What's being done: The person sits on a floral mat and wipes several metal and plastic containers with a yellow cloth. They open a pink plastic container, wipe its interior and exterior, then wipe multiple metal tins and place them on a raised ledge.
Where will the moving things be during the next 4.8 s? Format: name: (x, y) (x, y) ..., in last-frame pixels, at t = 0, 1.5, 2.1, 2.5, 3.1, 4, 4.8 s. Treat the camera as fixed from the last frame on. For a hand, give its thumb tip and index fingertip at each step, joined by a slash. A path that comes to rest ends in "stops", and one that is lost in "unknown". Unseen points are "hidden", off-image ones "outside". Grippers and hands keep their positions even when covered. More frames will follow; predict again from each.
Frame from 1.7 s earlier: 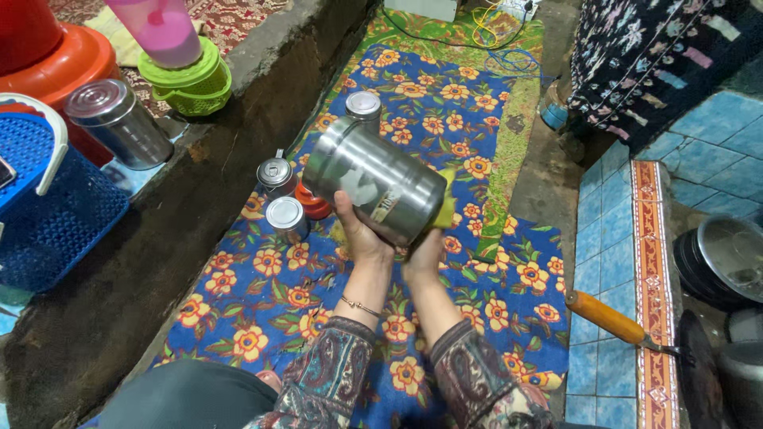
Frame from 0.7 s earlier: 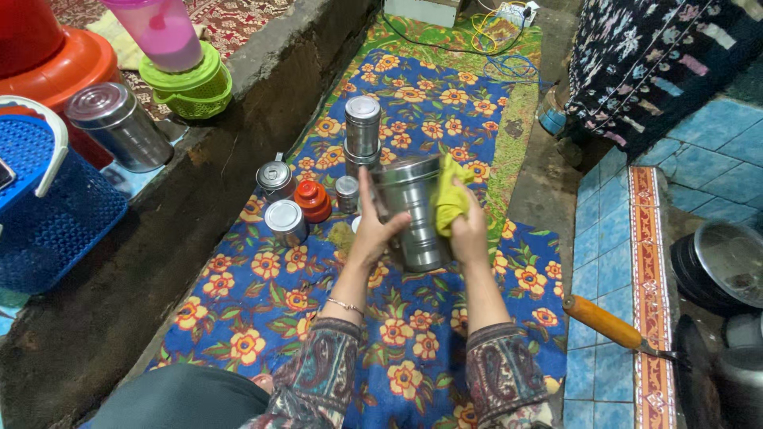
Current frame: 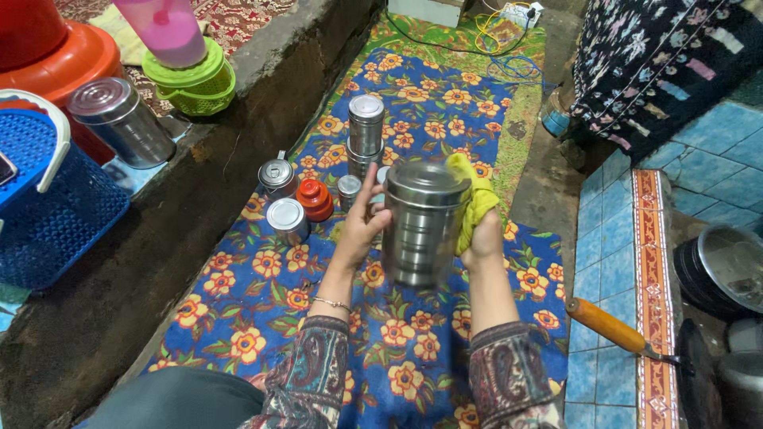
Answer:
large steel canister with label: (422, 222) (350, 177) (318, 85) (275, 11) outside (243, 32) (243, 32)
yellow cloth: (476, 200) (453, 210) (375, 161) (321, 88) (295, 40) (289, 50) (362, 21)
left hand: (403, 227)/(381, 164) (382, 208)/(291, 175) (352, 108)/(265, 85) (308, 44)/(225, 11) (279, 17)/(213, 5) (272, 38)/(258, 71) (359, 27)/(339, 24)
right hand: (481, 189)/(458, 171) (487, 205)/(465, 181) (385, 142)/(373, 135) (323, 64)/(314, 56) (296, 37)/(288, 26) (289, 59)/(282, 64) (368, 21)/(348, 14)

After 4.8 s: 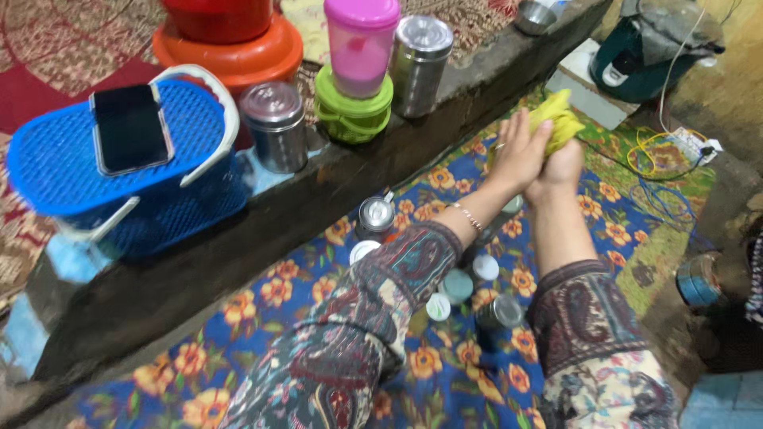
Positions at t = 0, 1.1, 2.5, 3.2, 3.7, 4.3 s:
yellow cloth: (553, 122) (571, 266) (593, 278) (591, 279) (563, 276) (477, 353)
tall ribbed steel canister: (466, 241) (466, 241) (466, 241) (475, 228) (478, 274) (458, 358)
medium steel tin: (511, 205) (503, 213) (530, 280) (518, 286) stops
left hand: (547, 126)/(521, 109) (494, 218)/(477, 185) (536, 287)/(535, 252) (500, 243)/(484, 193) (493, 299)/(499, 232) (482, 410)/(468, 333)
right hand: (562, 125)/(543, 110) (593, 262)/(578, 251) (616, 273)/(602, 261) (615, 276)/(602, 263) (587, 275)/(574, 259) (481, 367)/(486, 347)

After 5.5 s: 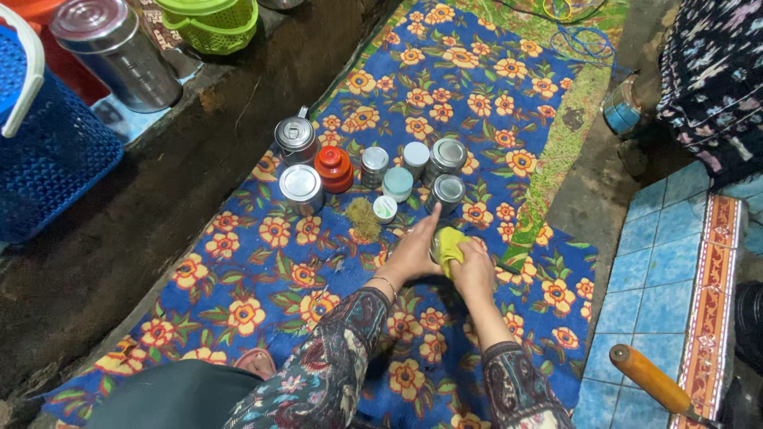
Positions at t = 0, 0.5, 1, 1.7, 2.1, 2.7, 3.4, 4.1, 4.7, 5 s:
yellow cloth: (451, 248) (440, 250) (443, 251) (441, 244) (432, 248) (419, 243) (434, 226) (436, 258) (445, 246) (441, 252)
tall ribbed steel canister: (438, 248) (431, 253) (433, 242) (430, 254) (426, 259) (428, 248) (425, 251) (419, 247) (421, 252) (423, 246)
left hand: (448, 273)/(440, 203) (445, 272)/(431, 203) (442, 270)/(421, 200) (445, 275)/(424, 205) (442, 270)/(418, 202) (433, 260)/(416, 202) (436, 275)/(426, 218) (403, 227)/(404, 226) (403, 230)/(401, 228) (409, 225)/(410, 219)
right hand: (455, 261)/(459, 247) (447, 263)/(449, 248) (447, 261)/(447, 246) (444, 244)/(444, 227) (437, 250)/(434, 235) (425, 251)/(423, 238) (437, 239)/(435, 218) (438, 265)/(450, 252) (446, 241)/(450, 236) (446, 250)/(451, 242)

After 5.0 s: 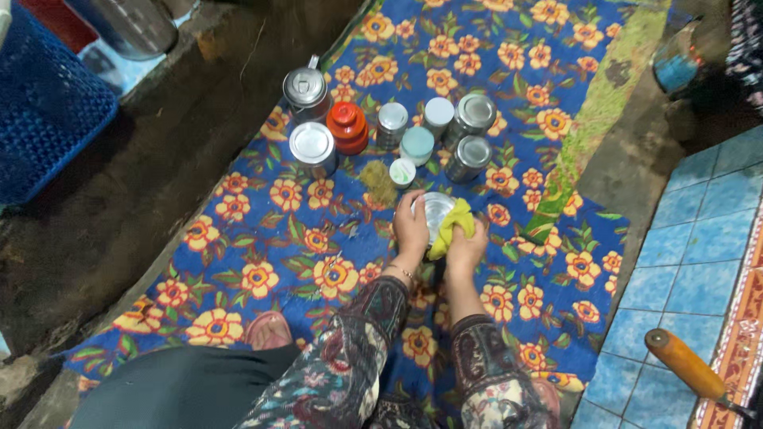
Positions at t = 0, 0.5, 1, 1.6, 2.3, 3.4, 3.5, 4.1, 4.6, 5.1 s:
yellow cloth: (453, 226) (453, 236) (459, 221) (460, 218) (462, 219) (461, 234) (466, 228) (463, 229) (455, 229) (470, 247)
tall ribbed steel canister: (434, 219) (438, 223) (431, 228) (437, 229) (432, 231) (442, 226) (440, 236) (443, 228) (434, 223) (461, 231)
left hand: (420, 197)/(422, 191) (425, 199)/(426, 194) (441, 194)/(441, 190) (431, 209)/(429, 198) (443, 204)/(441, 191) (444, 205)/(442, 198) (451, 208)/(451, 202) (435, 207)/(430, 199) (421, 203)/(416, 197) (465, 204)/(469, 202)
right hand: (458, 224)/(464, 217) (453, 239)/(462, 227) (461, 220)/(463, 206) (462, 211)/(460, 202) (464, 218)/(464, 206) (463, 238)/(473, 223) (468, 229)/(470, 212) (465, 228)/(471, 213) (456, 230)/(461, 219) (475, 247)/(491, 233)

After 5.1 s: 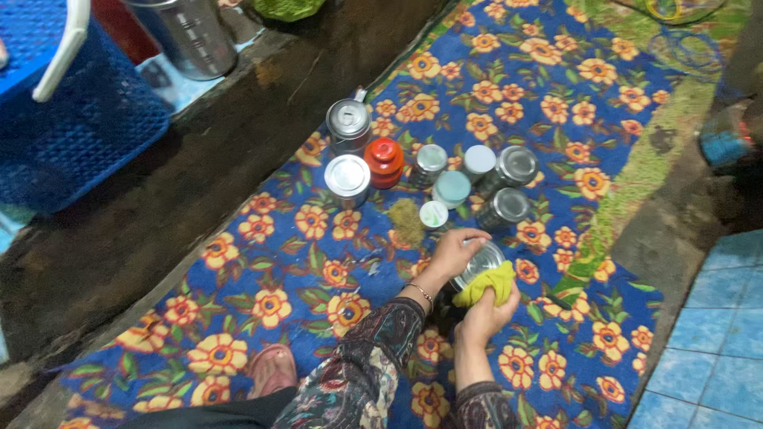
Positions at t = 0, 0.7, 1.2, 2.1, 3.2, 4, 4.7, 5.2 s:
yellow cloth: (486, 285) (537, 297) (540, 297) (542, 296) (519, 287) (487, 256) stops
tall ribbed steel canister: (478, 267) (522, 277) (526, 280) (523, 284) (508, 265) (470, 255) (462, 262) (469, 255)
left hand: (485, 240)/(489, 238) (519, 267)/(512, 247) (526, 271)/(519, 250) (523, 271)/(520, 254) (507, 250)/(502, 240) (460, 229)/(462, 226) (476, 223)/(477, 228) (459, 235)/(457, 226)
right hand: (491, 286)/(510, 273) (541, 297)/(556, 287) (546, 299)/(560, 289) (546, 300)/(557, 283) (520, 292)/(536, 282) (490, 255)/(493, 241) (486, 253)/(487, 239) (492, 258)/(500, 247)

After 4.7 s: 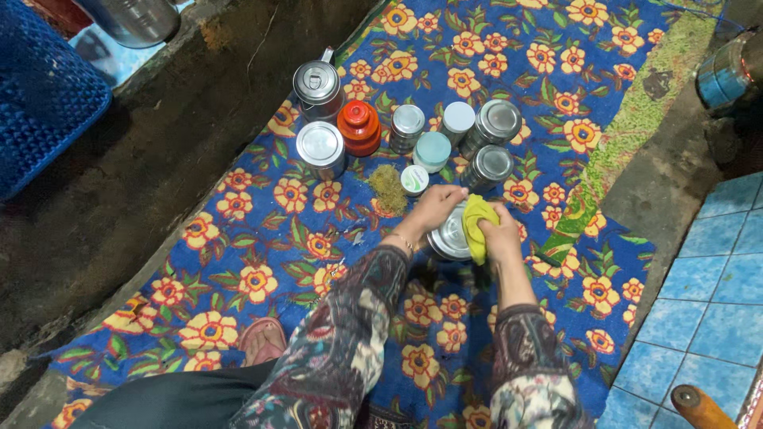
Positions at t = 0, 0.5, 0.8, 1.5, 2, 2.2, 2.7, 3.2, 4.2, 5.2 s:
yellow cloth: (478, 224) (482, 226) (472, 206) (479, 220) (477, 213) (480, 211) (509, 159) (595, 214) (545, 212) (530, 156)
tall ribbed steel canister: (454, 232) (460, 224) (453, 222) (453, 225) (452, 225) (453, 221) (467, 172) (535, 210) (481, 161) (486, 208)
left hand: (466, 191)/(467, 197) (448, 205)/(446, 196) (447, 198)/(449, 192) (452, 186)/(447, 185) (462, 195)/(463, 189) (453, 218)/(430, 169) (485, 156)/(443, 119) (506, 149)/(515, 136) (467, 168)/(440, 125) (500, 253)/(504, 185)
right hand: (478, 221)/(479, 207) (484, 226)/(493, 215) (473, 205)/(473, 196) (479, 219)/(484, 206) (479, 206)/(477, 192) (485, 205)/(481, 191) (504, 173)/(524, 146) (579, 192)/(553, 166) (559, 202)/(536, 165) (534, 167)/(540, 142)

